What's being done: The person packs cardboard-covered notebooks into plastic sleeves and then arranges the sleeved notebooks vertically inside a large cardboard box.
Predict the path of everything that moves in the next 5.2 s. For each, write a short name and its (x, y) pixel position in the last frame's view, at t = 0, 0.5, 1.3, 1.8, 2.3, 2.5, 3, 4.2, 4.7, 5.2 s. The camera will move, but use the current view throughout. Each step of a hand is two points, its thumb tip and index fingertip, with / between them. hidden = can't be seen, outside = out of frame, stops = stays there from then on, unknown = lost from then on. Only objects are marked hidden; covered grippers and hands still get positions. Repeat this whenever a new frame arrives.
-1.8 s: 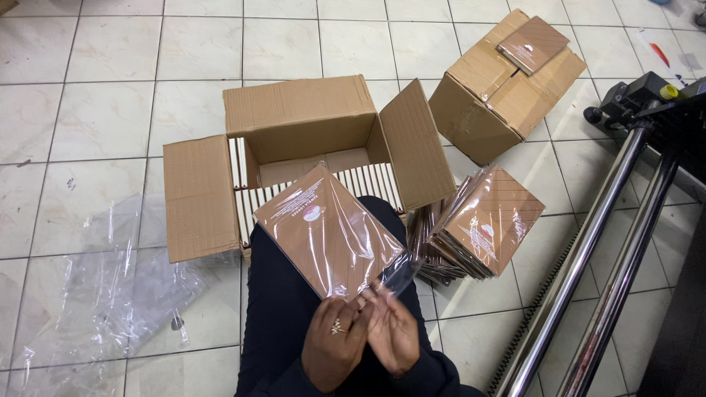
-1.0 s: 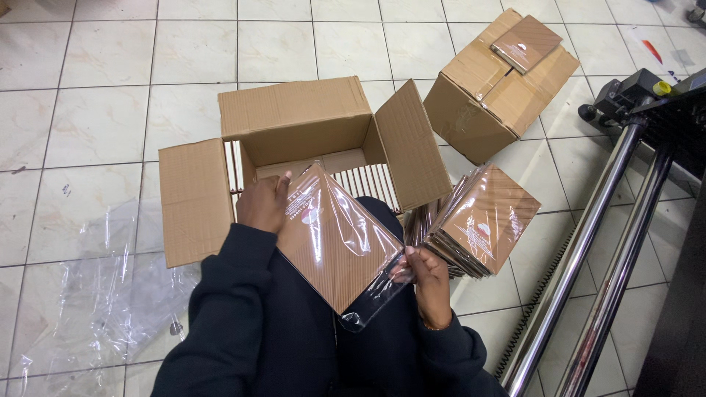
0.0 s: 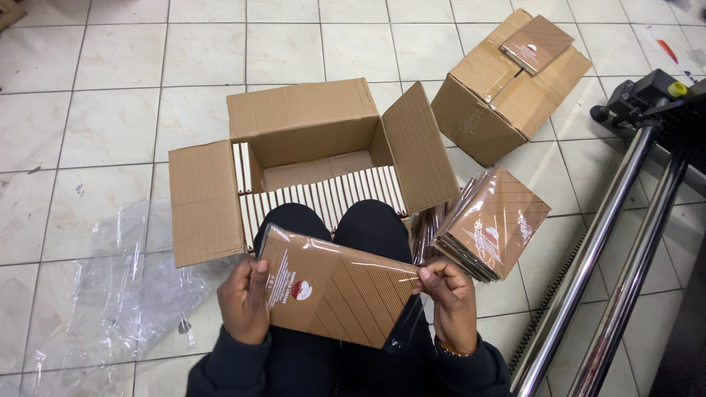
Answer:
brown notebook in clear sleeve: (336, 288) (336, 304) (353, 308) (383, 269) (361, 273) (362, 271) (355, 243) (342, 242) stops
left hand: (262, 264)/(263, 286) (266, 246)/(276, 253) (276, 262)/(271, 246) (302, 233)/(313, 232) (321, 345)/(350, 301) (325, 352)/(348, 311) (311, 314)/(312, 313) (305, 305)/(305, 310) (303, 289)/(300, 302) (366, 322)/(368, 295)
right hand: (423, 270)/(423, 280) (417, 282)/(422, 292) (434, 280)/(436, 286) (406, 391)/(388, 380) (393, 298)/(412, 271) (391, 283)/(393, 282) (399, 292)/(386, 262) (396, 289)/(399, 296) (405, 278)/(409, 296) (403, 278)/(409, 294)

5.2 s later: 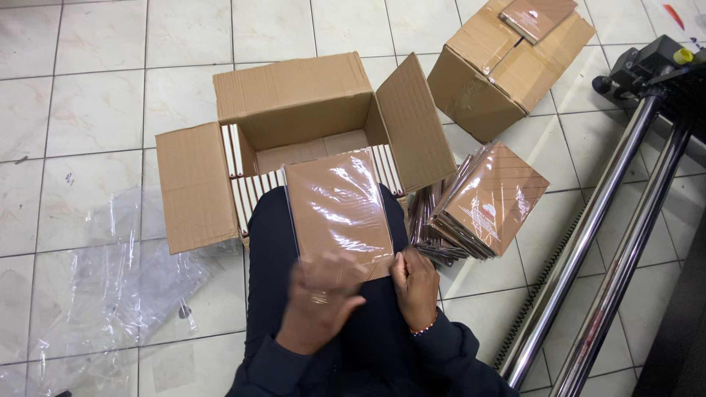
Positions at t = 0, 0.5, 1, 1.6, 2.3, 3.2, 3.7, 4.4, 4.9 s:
brown notebook in clear sleeve: (339, 218) (351, 245) (361, 273) (368, 279) (567, 181) (502, 186) (503, 174) stops
clear plastic sleeve: hidden hidden hidden hidden hidden hidden (30, 381) (30, 381) (61, 370)
left hand: (361, 300)/(362, 272) (342, 309)/(349, 294) (342, 365)/(348, 347) (260, 296)/(266, 289) (157, 272)/(156, 280) (111, 302)/(110, 310) (167, 363)/(158, 368) outside/(104, 388) (126, 360)/(124, 365)
right hand: (398, 255)/(404, 271) (442, 261)/(440, 266) (469, 293)/(435, 267) (415, 293)/(410, 278) (568, 220)/(571, 212) (510, 217)/(543, 217) (434, 226)/(438, 219) (445, 188)/(453, 177) (411, 197)/(420, 187)

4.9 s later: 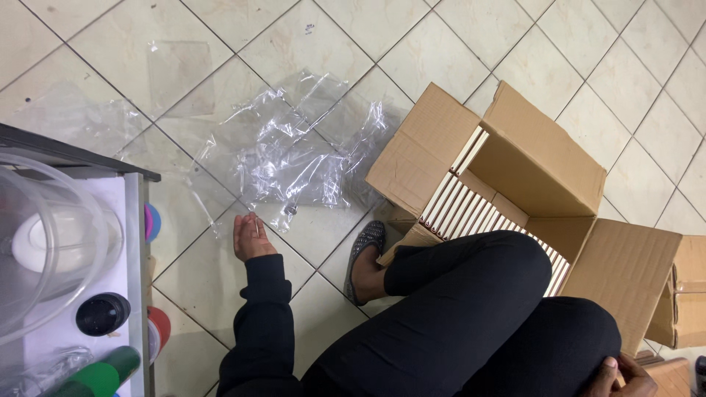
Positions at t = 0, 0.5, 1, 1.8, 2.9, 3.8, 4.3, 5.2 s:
clear plastic sleeve: (221, 185) (233, 168) (315, 181) (564, 386) (550, 346) (537, 338) (523, 347) (481, 335)
clear plastic sleeve: hidden (261, 169) (345, 192) outside outside stops
left hand: (252, 220)/(239, 217) (240, 204)/(235, 195) (340, 228)/(326, 228) outside outside (528, 371)/(521, 358) (512, 359)/(505, 352) (512, 364)/(510, 362)
right hand: (612, 359)/(620, 357) (612, 367)/(624, 363) (617, 369)/(643, 371) outside outside outside outside outside

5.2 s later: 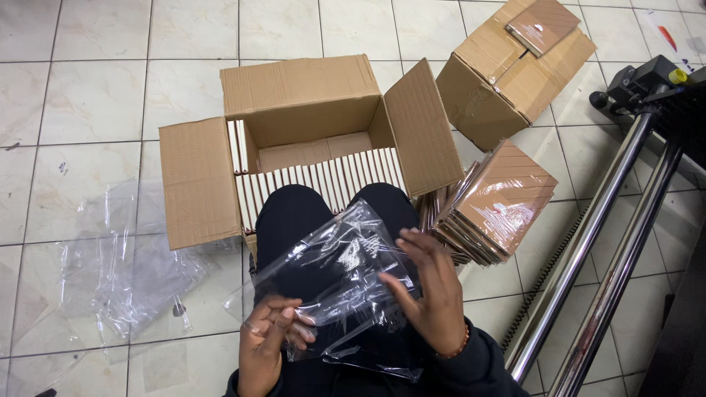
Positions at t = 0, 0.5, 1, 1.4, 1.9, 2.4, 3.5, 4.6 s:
brown striped notebook: (242, 146) (242, 146) (242, 146) (242, 146) (242, 146) (261, 120) (249, 281) (293, 242)
brown striped notebook: (233, 147) (233, 147) (233, 147) (233, 147) (233, 147) (252, 121) (256, 258) (296, 231)
clear plastic sleeve: (325, 281) (337, 291) (290, 323) (316, 351) (341, 310) (339, 319) (339, 319) (333, 318)
left hand: (290, 308)/(301, 303) (284, 306)/(295, 298) (321, 325)/(327, 307) (302, 323)/(302, 326) (255, 164)/(231, 144) (261, 159)/(242, 138) (157, 315)/(129, 281) (235, 279)/(228, 277)
right hand: (377, 277)/(399, 242) (425, 241)/(421, 251) (340, 332)/(340, 328) (357, 329)/(350, 323) (411, 270)/(413, 256) (482, 245)/(445, 240) (497, 290)/(483, 280) (426, 307)/(420, 287)

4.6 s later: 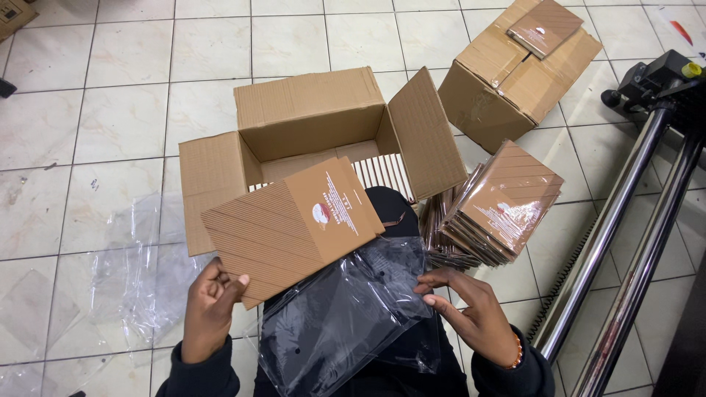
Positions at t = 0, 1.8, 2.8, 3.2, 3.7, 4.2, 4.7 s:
brown striped notebook: (289, 229) (548, 214) (520, 220) (479, 260) (431, 321) (426, 327) (406, 331)
brown striped notebook: (300, 229) (312, 221) stops
clear plastic sleeve: (342, 318) (257, 330) (277, 216) (262, 214) (256, 228) (242, 225) (255, 226)
left hand: (246, 277)/(240, 275) (162, 372)/(180, 366) (313, 295)/(314, 240) (313, 265)/(319, 250) (309, 254)/(290, 237) (284, 276)/(288, 272) (300, 273)/(295, 272)
right hand: (425, 298)/(420, 281) (601, 264)/(605, 230) (550, 270)/(559, 234) (531, 274)/(525, 255) (463, 302)/(450, 253) (444, 305)/(428, 250) (429, 305)/(419, 253)

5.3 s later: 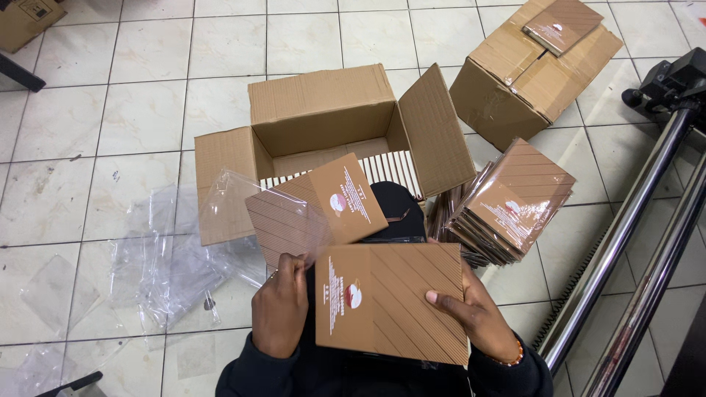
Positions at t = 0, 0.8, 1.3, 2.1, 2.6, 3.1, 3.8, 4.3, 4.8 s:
brown striped notebook: (390, 301) (386, 315) (387, 307) (374, 286) (372, 272) (371, 261) (343, 270) (342, 270) (335, 261)
clear plastic sleeve: (263, 223) (257, 225) (256, 226) (259, 218) (272, 206) (288, 195) (276, 189) (273, 190) (301, 227)
left hand: (298, 271)/(297, 269) (298, 267)/(298, 260) (305, 264)/(299, 258) (293, 270)/(289, 264) (297, 271)/(300, 261) (289, 265)/(291, 259) (320, 246)/(323, 234) (328, 244)/(332, 230) (358, 275)/(362, 256)
right hand: (429, 293)/(430, 244) (425, 305)/(419, 252) (425, 299)/(421, 257) (421, 284)/(424, 256) (400, 300)/(413, 262) (401, 295)/(416, 266) (362, 321)/(380, 280) (355, 325)/(376, 285) (366, 305)/(369, 280)

